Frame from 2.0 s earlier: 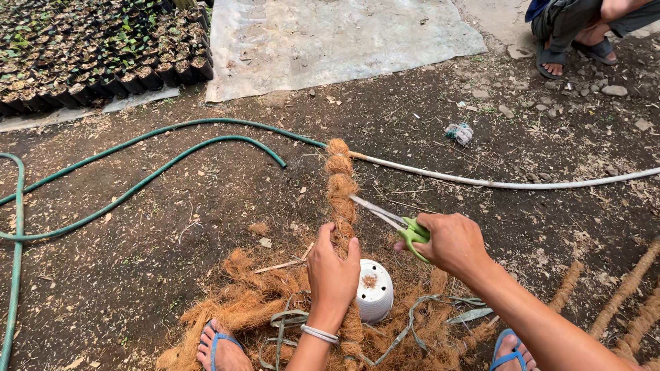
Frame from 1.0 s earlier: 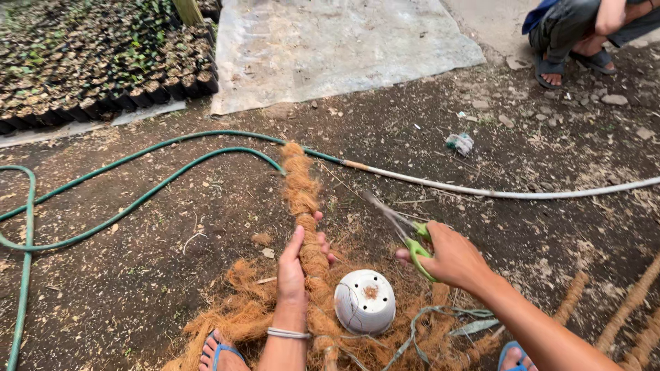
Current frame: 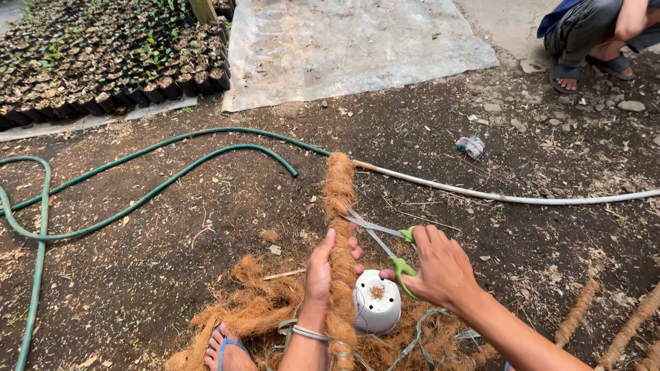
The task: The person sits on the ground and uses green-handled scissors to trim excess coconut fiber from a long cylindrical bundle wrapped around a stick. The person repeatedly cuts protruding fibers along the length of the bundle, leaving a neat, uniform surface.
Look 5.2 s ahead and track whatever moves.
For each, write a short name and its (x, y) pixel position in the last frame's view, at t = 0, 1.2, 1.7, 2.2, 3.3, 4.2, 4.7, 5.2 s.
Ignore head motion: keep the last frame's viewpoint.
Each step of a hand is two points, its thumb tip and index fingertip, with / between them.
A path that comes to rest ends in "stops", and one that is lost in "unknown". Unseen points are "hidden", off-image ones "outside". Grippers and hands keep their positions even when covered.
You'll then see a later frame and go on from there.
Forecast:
green-handled scissors: (386, 239) (393, 239) (393, 240) (394, 241) (393, 240) (393, 239) (399, 236) (402, 237)
coconut fiber wrapped stick: (340, 260) (352, 256) (357, 261) (357, 261) (330, 261) (332, 259) (338, 258) (351, 260)
left hand: (329, 228)/(354, 225) (351, 236)/(362, 245) (361, 246)/(350, 252) (364, 252)/(358, 257) (323, 238)/(358, 226) (325, 240)/(361, 228) (330, 240)/(363, 227) (343, 244)/(366, 235)
right hand: (381, 275)/(417, 247) (392, 264)/(426, 266) (390, 275)/(429, 266) (390, 278)/(426, 262) (385, 280)/(418, 241) (383, 272)/(414, 245) (397, 253)/(421, 256) (394, 260)/(423, 257)

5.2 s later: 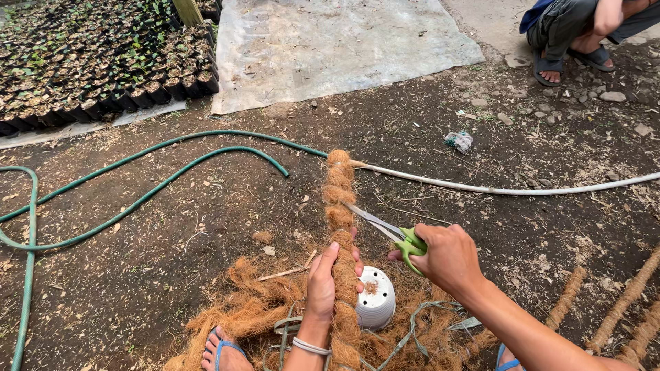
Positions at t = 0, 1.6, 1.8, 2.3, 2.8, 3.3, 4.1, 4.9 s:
green-handled scissors: (394, 233) (435, 207) (428, 214) (441, 197) (412, 209) (425, 209) (405, 235) (394, 240)
coconut fiber wrapped stick: (343, 258) (352, 248) (373, 245) (371, 236) (370, 230) (386, 249) (344, 247) (348, 247)
left hand: (334, 242)/(358, 232) (352, 249)/(351, 248) (375, 261)/(363, 250) unknown
right hand: (387, 256)/(415, 252) (412, 228)/(418, 236) (399, 239)/(406, 235) (425, 225)/(434, 220) (394, 231)/(411, 223) (409, 239)/(415, 232) (405, 267)/(436, 256) (399, 257)/(416, 250)

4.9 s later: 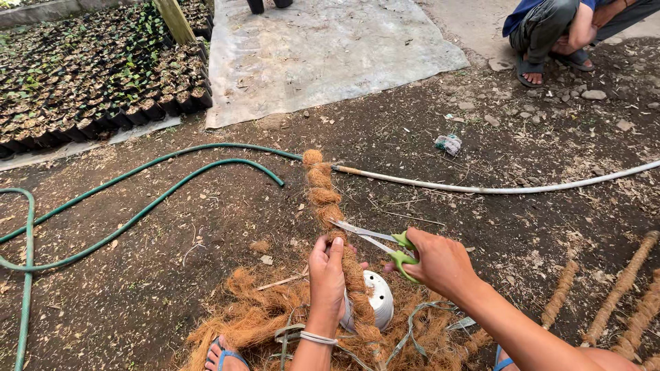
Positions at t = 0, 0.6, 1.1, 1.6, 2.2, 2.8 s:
green-handled scissors: (386, 244) (390, 243) (391, 233) (388, 229) (390, 231) (395, 232)
coconut fiber wrapped stick: (341, 253) (337, 255) (338, 253) (353, 253) stops
left hand: (338, 237)/(344, 233) (325, 240)/(337, 232) (330, 243)/(337, 231) (349, 247)/(338, 230) (354, 247)/(339, 233) (358, 247)/(341, 236)
right hand: (391, 260)/(408, 254) (382, 275)/(412, 252) (390, 255)/(408, 258) (391, 248)/(412, 241) (387, 261)/(419, 247) (389, 263)/(420, 245)

